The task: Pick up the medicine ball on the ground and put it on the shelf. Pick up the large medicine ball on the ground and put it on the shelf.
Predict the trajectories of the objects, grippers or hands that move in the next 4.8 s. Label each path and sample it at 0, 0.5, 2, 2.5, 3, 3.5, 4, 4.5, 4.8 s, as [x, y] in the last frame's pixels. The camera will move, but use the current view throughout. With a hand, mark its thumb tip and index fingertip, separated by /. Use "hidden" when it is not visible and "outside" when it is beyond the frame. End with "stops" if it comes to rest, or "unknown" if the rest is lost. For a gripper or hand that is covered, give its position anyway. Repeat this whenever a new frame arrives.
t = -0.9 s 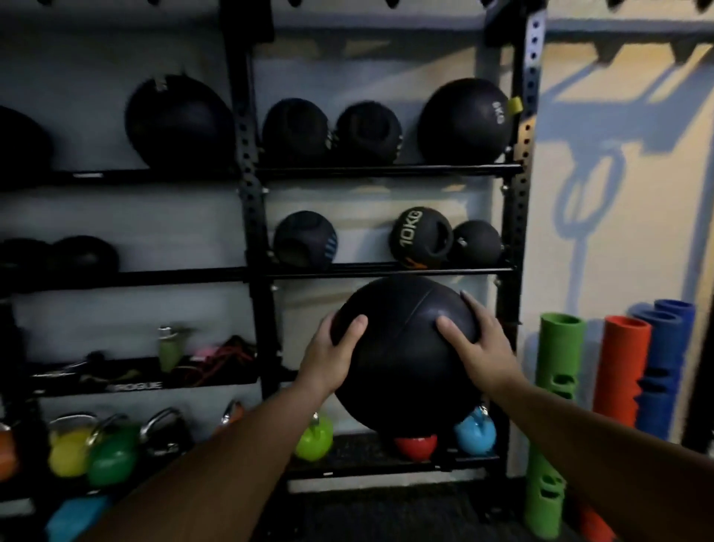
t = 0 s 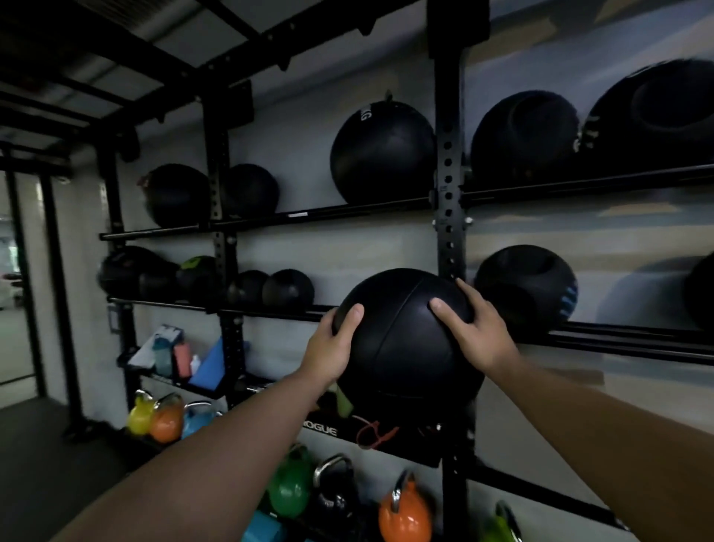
black medicine ball: [406, 344] [372, 291] [342, 287] stops
left hand: [361, 297]/[356, 303] [345, 264]/[341, 269] [143, 447]/[112, 473] unknown
right hand: [431, 296]/[450, 275] [385, 259]/[403, 249] [238, 413]/[247, 410] outside unknown

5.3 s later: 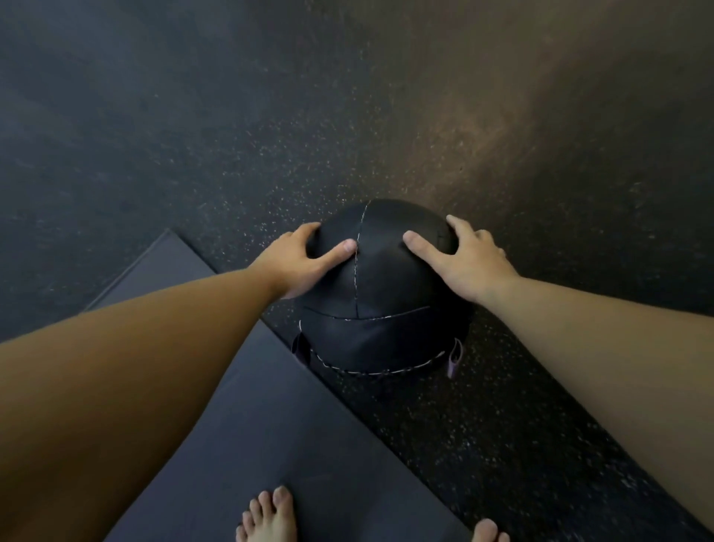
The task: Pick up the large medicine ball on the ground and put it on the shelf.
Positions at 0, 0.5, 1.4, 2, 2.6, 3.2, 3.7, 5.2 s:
large black medicine ball with white stitching: [383, 287] [386, 304] hidden hidden hidden hidden hidden hidden
left hand: [358, 238]/[320, 224] [349, 249]/[313, 252] unknown
right hand: [405, 230]/[449, 214] [426, 259]/[463, 236] unknown

